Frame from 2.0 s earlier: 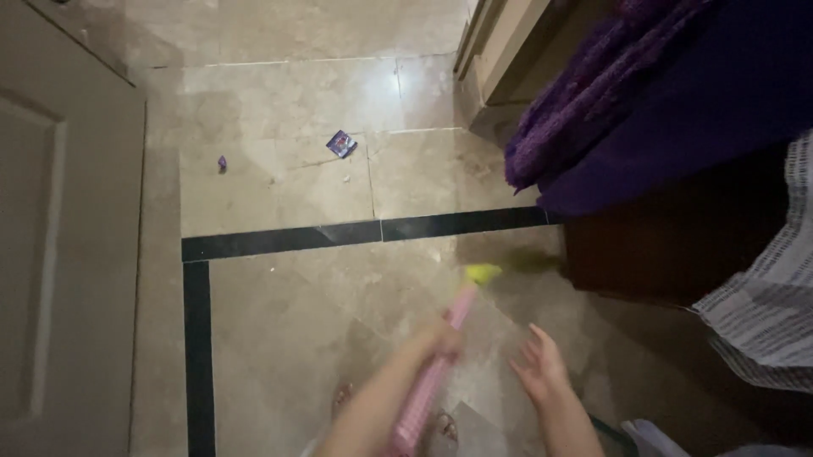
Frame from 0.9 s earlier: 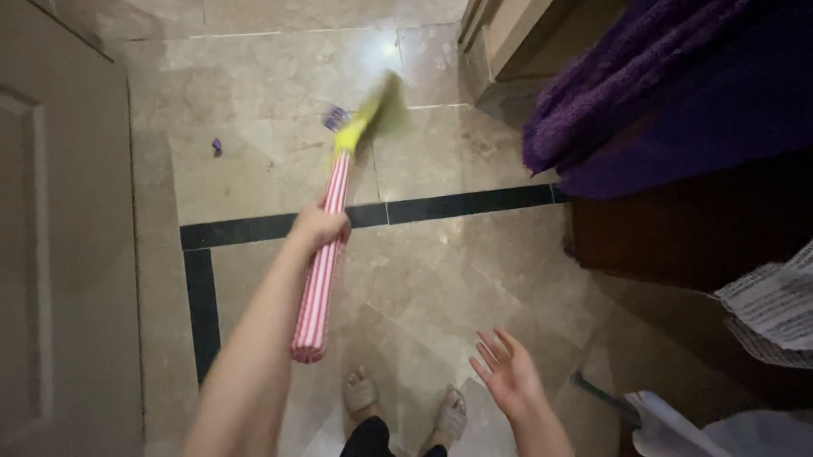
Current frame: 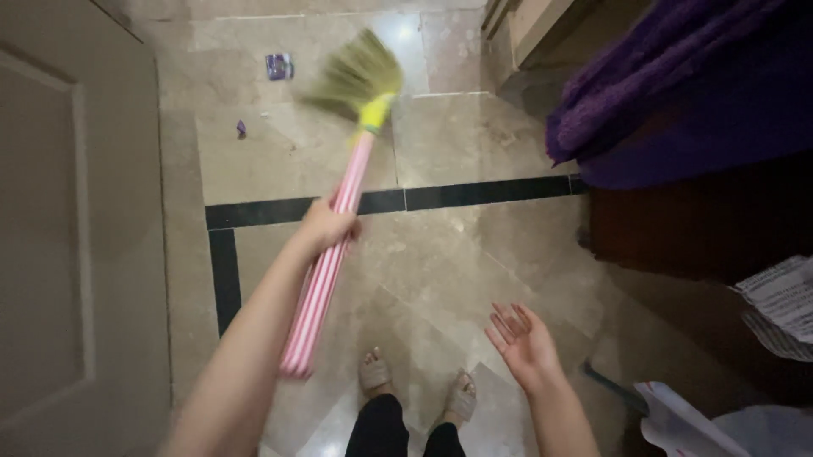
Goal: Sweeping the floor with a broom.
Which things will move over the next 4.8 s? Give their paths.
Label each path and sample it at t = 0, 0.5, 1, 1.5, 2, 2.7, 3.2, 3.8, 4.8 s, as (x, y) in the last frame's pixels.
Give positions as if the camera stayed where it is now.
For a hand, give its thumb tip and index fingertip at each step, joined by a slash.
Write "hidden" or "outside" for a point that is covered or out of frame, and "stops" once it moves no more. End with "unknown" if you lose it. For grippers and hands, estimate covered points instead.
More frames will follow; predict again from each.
broom with pink striped handle: (356, 168) (368, 279) (411, 289) (352, 185) (373, 259) (455, 369) (435, 223) (480, 226) (418, 256)
left hand: (354, 229)/(344, 189) (352, 329)/(356, 296) (375, 348)/(377, 296) (345, 231)/(340, 184) (355, 302)/(363, 282) (434, 397)/(442, 357) (423, 275)/(425, 232) (479, 255)/(475, 257) (411, 291)/(404, 267)
right hand: (522, 306)/(511, 304) (545, 296)/(533, 292) (540, 304)/(528, 300) (517, 324)/(502, 320) (541, 328)/(525, 317) (630, 318)/(604, 303) (626, 359)/(602, 345) (650, 364)/(628, 352) (624, 365)/(601, 348)

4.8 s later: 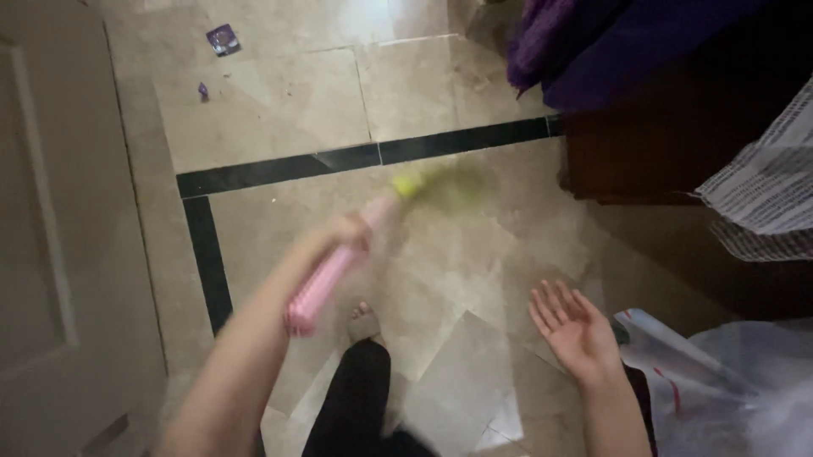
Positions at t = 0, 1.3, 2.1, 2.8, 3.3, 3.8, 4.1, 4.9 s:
broom with pink striped handle: (376, 213) (360, 173) (366, 268) (299, 232) (291, 390) outside (265, 391) (238, 408)
left hand: (371, 248)/(364, 227) (361, 219)/(353, 200) (354, 300)/(354, 269) (316, 303)/(297, 268) (303, 413)/(330, 424) outside (344, 373)/(326, 379) (300, 367)/(265, 379)
right hand: (575, 294)/(556, 282) (567, 355)/(547, 339) (563, 308)/(550, 296) (529, 166)/(498, 161) (428, 236)/(408, 236) (363, 216)/(357, 224) (334, 160)/(327, 177) (307, 158)/(296, 173)

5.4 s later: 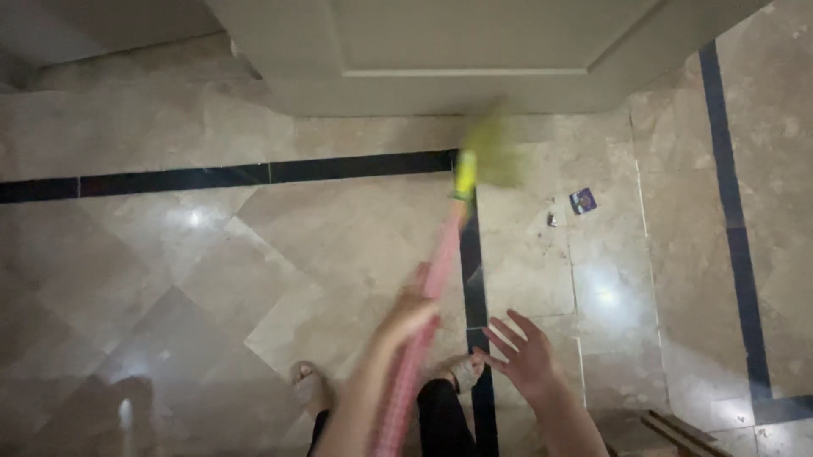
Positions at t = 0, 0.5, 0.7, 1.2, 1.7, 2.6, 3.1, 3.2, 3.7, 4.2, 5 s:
broom with pink striped handle: (447, 246) (467, 303) (530, 259) (391, 312) (501, 270) (583, 259) (497, 333) (562, 332) (548, 290) (467, 310) (460, 360)
square purple wrapper: (582, 201) (582, 201) (597, 192) (693, 227) stops
left hand: (439, 306)/(431, 260) (467, 334)/(456, 302) (511, 321)/(503, 283) (397, 368)/(386, 342) (493, 328)/(477, 283) (574, 317)/(565, 274) (492, 369)/(497, 340) (546, 373)/(556, 338) (537, 357)/(526, 302) (478, 339)/(467, 333) (415, 354)/(419, 351)
right hand: (524, 321)/(510, 315) (548, 350)/(532, 345) (598, 348)/(582, 343) (588, 336)/(569, 327) (627, 354)/(610, 337) (632, 338)/(617, 328) (604, 340)/(584, 335) (606, 348)/(585, 345) (535, 306)/(514, 313) (472, 314)/(456, 322) (482, 410)/(471, 372)

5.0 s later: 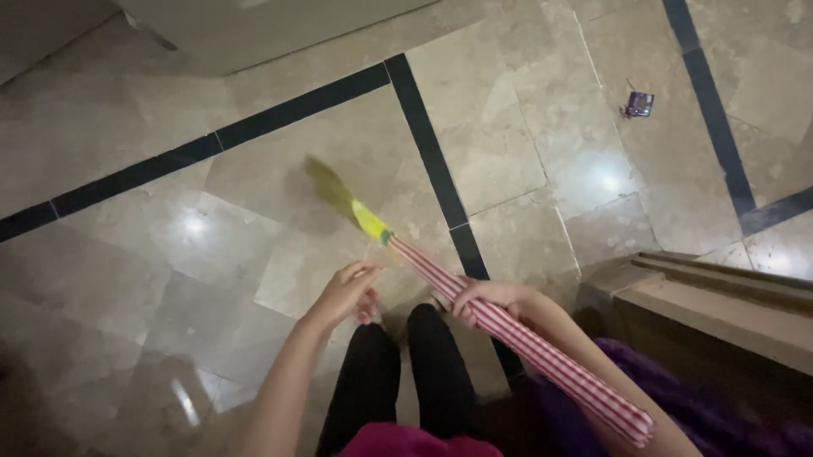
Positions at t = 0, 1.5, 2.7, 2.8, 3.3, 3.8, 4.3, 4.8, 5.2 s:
broom with pink striped handle: (427, 269) (449, 269) (572, 242) (560, 236) (432, 309) (461, 251) (362, 307) (457, 252) (200, 330)
left hand: (377, 268)/(383, 268) (371, 315)/(369, 314) (329, 331)/(332, 320) (330, 334)/(333, 322) (301, 336)/(306, 329) (299, 334)/(304, 321) (274, 331)/(281, 319) (262, 342)/(274, 330) (216, 392)/(228, 391)
right hand: (455, 309)/(441, 280) (467, 349)/(478, 296) (554, 271)/(550, 276) (540, 272)/(543, 267) (456, 341)/(454, 313) (458, 308)/(467, 281) (387, 337)/(378, 333) (440, 288)/(450, 276) (209, 367)/(230, 320)

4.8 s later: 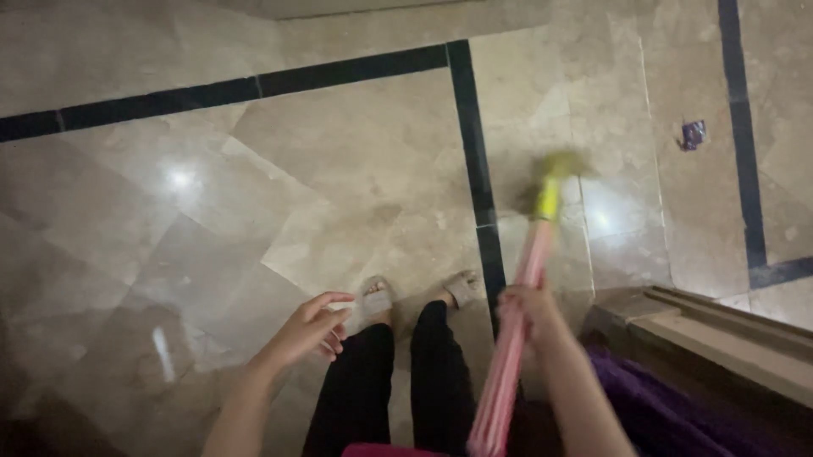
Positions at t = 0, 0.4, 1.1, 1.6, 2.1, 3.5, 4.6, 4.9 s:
broom with pink striped handle: (535, 254) (282, 288) (220, 309) (284, 257) (534, 238) (464, 144) (591, 6) outside
left hand: (349, 313)/(354, 302) (308, 357)/(309, 357) (203, 339)/(219, 348) (318, 294)/(305, 280) (507, 318)/(494, 272) (486, 195)/(472, 178) (599, 62)/(577, 31) outside
right hand: (510, 288)/(520, 277) (279, 328)/(300, 283) (308, 273)/(316, 251) (432, 254)/(425, 236) (601, 269)/(589, 254) (655, 178)/(637, 178) (671, 130)/(650, 129) (724, 122)/(696, 123)

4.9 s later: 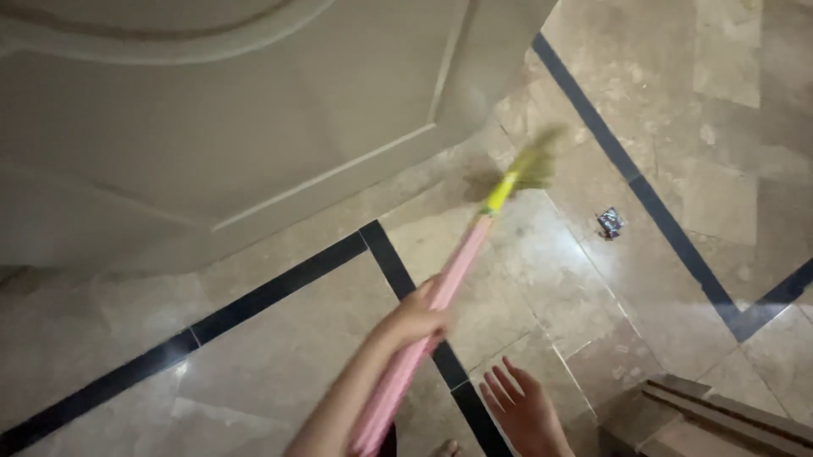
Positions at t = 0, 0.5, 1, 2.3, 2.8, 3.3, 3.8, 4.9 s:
broom with pink striped handle: (465, 254) (386, 331) (661, 268) (497, 435) (353, 415) (572, 301) outside (488, 390)
left hand: (442, 327)/(443, 275) (395, 377)/(390, 367) (639, 326)/(631, 284) (471, 385)/(467, 396) (345, 381)/(349, 374) (527, 294)/(548, 284) outside (482, 355)/(489, 366)
right hand: (519, 370)/(504, 363) (583, 356)/(561, 349) (698, 376)/(673, 365) outside outside outside outside outside

